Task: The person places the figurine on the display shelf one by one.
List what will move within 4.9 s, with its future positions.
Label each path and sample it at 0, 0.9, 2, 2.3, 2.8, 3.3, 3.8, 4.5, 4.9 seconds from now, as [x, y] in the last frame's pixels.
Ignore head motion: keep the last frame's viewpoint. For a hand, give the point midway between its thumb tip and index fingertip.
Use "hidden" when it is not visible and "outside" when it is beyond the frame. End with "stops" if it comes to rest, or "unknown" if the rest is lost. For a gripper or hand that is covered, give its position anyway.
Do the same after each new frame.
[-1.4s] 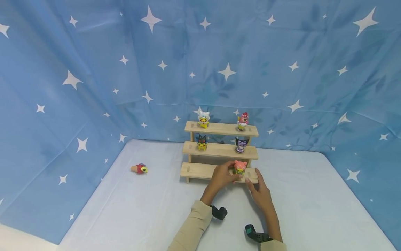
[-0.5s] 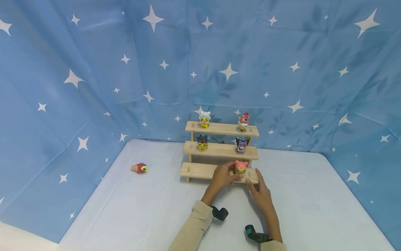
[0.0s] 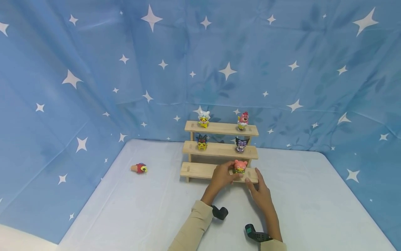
left hand: [243, 169] [243, 169] [232, 174] [231, 175] [224, 176] [195, 162] [154, 156] [149, 166] [148, 170]

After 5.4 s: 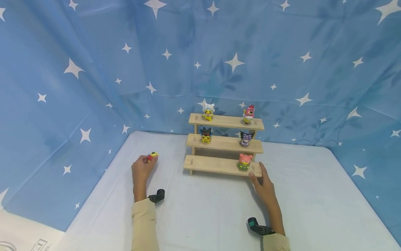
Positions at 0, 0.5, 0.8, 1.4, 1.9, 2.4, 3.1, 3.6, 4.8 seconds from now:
red figurine with green alien top: [150, 158] [154, 158] [153, 157] [158, 155] [162, 154] [171, 151] [192, 156] [201, 159] [204, 158]
left hand: [155, 159] [158, 152] [160, 155] [164, 153] [167, 151] [175, 149] [200, 157] [205, 159] [208, 161]

